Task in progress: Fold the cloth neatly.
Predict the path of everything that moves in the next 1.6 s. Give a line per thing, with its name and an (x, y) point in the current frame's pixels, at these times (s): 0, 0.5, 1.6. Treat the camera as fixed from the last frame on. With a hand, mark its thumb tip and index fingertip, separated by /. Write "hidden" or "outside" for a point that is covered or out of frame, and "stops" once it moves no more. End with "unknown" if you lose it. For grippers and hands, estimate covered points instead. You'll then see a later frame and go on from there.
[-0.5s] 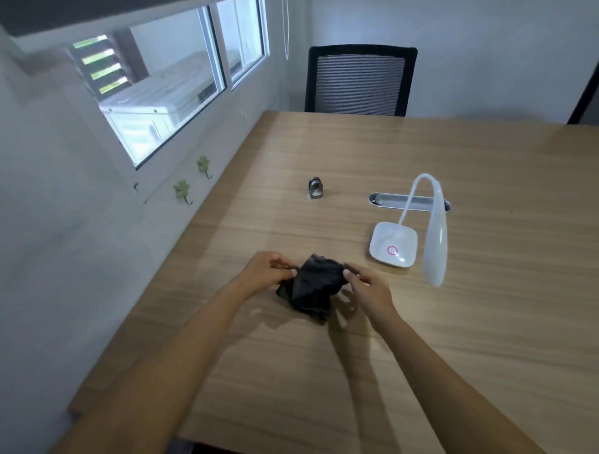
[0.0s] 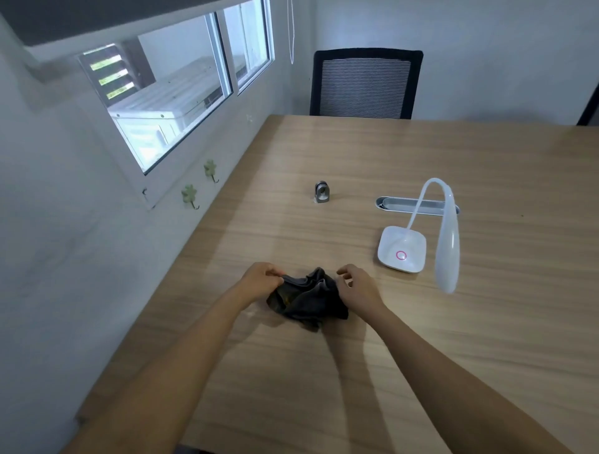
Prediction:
black cloth: (308, 299) (307, 298) (301, 285)
right hand: (337, 277)/(338, 275) (317, 273)/(324, 278) (331, 284)/(323, 283)

